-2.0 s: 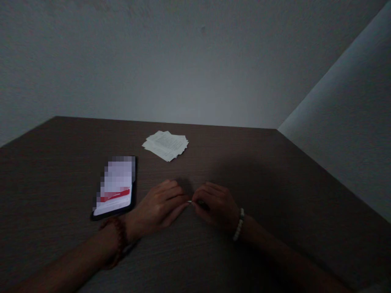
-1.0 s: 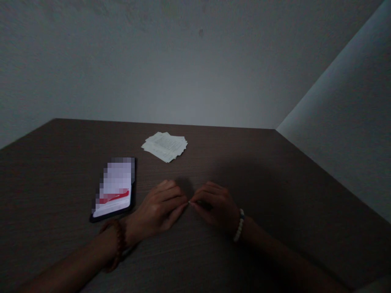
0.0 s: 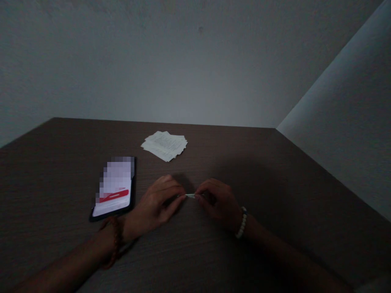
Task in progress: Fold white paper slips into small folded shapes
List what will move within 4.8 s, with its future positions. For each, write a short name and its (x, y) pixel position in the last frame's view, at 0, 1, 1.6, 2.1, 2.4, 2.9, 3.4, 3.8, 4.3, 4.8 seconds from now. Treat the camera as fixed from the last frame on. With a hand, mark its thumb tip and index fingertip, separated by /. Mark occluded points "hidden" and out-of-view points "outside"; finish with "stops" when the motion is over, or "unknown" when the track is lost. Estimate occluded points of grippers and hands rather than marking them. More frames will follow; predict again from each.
left hand: (184, 197)/(186, 200) (185, 200)/(189, 203) (183, 212)/(193, 210) (184, 208)/(193, 204) (183, 209)/(191, 205) (184, 209)/(189, 208) (179, 213)/(176, 220) (180, 210)/(190, 211) (180, 214)/(188, 211) (180, 215)/(188, 211)
right hand: (198, 196)/(197, 197) (198, 197)/(196, 197) (198, 200)/(193, 199) (199, 202)/(195, 202) (198, 205)/(195, 205) (200, 208)/(196, 206) (201, 207)/(196, 206) (203, 203)/(193, 203) (203, 204)/(193, 205) (204, 204)/(198, 203)

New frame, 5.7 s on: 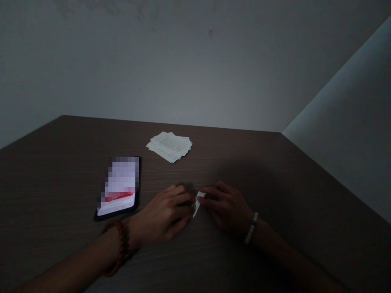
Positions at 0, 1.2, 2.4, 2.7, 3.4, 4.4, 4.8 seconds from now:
left hand: (189, 216)/(195, 218) (192, 210)/(196, 210) (189, 205)/(193, 203) (188, 200)/(193, 200) (188, 200)/(193, 202) (189, 200)/(191, 203) (191, 204)/(195, 201)
right hand: (207, 207)/(197, 201) (211, 209)/(197, 199) (208, 201)/(202, 195) (204, 202)/(202, 198) (202, 204)/(200, 200) (201, 203)/(198, 202) (204, 199)/(203, 198)

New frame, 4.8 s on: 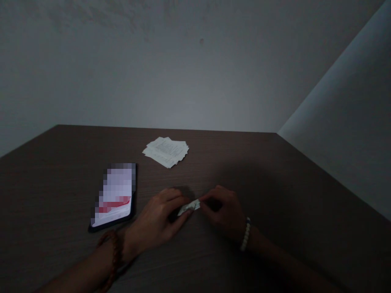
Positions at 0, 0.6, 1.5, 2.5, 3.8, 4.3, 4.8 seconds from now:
small folded paper boat: (191, 207) (193, 199) (191, 200) (192, 203) (193, 206) (193, 209) (193, 210)
left hand: (188, 210)/(192, 207) (184, 201)/(189, 201) (184, 203)/(187, 202) (182, 207)/(191, 197) (192, 204)/(192, 214) (191, 207)/(197, 212) (188, 209)/(189, 217)
right hand: (202, 204)/(200, 204) (205, 199)/(203, 199) (202, 202)/(200, 203) (203, 203)/(194, 196) (198, 205)/(197, 203) (197, 206)/(197, 206) (197, 209)/(195, 206)

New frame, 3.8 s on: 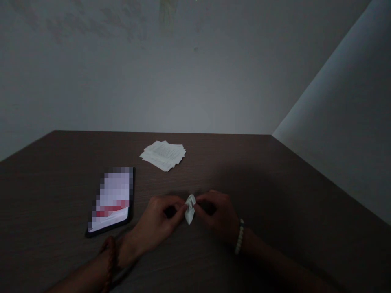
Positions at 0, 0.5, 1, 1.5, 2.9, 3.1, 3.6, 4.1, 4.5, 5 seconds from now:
small folded paper boat: (190, 208) (189, 211) (190, 213) (189, 211) (184, 206) (184, 205) (210, 161) (213, 153) stops
left hand: (188, 206)/(188, 216) (188, 209)/(194, 214) (185, 211)/(186, 219) (185, 208)/(178, 223) (179, 199)/(180, 203) (179, 199)/(179, 204) (184, 213)/(190, 203) (182, 214)/(191, 205) (182, 218)/(189, 210) (180, 220)/(186, 216)
right hand: (195, 207)/(194, 205) (194, 208)/(194, 208) (194, 211)/(192, 208) (192, 207)/(194, 210) (195, 216)/(190, 218) (194, 217)/(189, 219) (214, 170)/(214, 170) (216, 156)/(217, 155) (188, 159)/(189, 159) (173, 167)/(172, 158)

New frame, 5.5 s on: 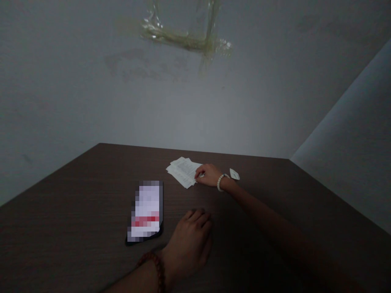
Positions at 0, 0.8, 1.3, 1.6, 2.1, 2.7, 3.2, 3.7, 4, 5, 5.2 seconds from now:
white printed paper slip: (192, 171) (191, 170) (192, 170) (207, 185) (213, 218) (216, 224) (216, 223) (218, 223) (219, 226) (223, 235) (223, 236)
left hand: (210, 236)/(215, 233) (210, 237)/(213, 236) (209, 238)/(213, 236) (202, 225)/(207, 223) (202, 217)/(203, 207) (204, 220)/(204, 204) (204, 220)/(204, 200) (204, 223)/(211, 201) (202, 224)/(212, 202) (215, 252)/(221, 224) (215, 252)/(221, 227)
right hand: (197, 180)/(195, 178) (194, 179)/(195, 178) (199, 173)/(198, 174) (215, 198)/(213, 199) (215, 247)/(215, 248) (228, 219)/(220, 204) (229, 220)/(222, 205) (230, 219)/(222, 197) (230, 219)/(223, 198) (233, 226)/(224, 220) (226, 220)/(223, 219)

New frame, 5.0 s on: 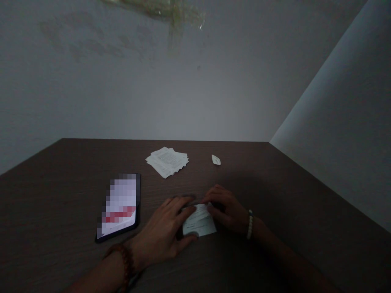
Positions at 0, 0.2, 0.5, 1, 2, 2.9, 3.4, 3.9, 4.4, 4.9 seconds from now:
white printed paper slip: (199, 220) (199, 220) (199, 222) (199, 225) (196, 207) (200, 209) (200, 213) (200, 217) stops
left hand: (192, 236)/(198, 210) (192, 237)/(198, 212) (194, 237)/(198, 219) (194, 236)/(199, 225) (186, 207)/(188, 209) (188, 227)/(199, 224) (191, 207)/(190, 209) stops
right hand: (209, 210)/(200, 206) (203, 205)/(200, 205) (201, 218)/(198, 209) (202, 221)/(202, 214) (202, 208)/(201, 203) (200, 205)/(201, 188) (198, 211)/(198, 191) (198, 208)/(198, 194) stops

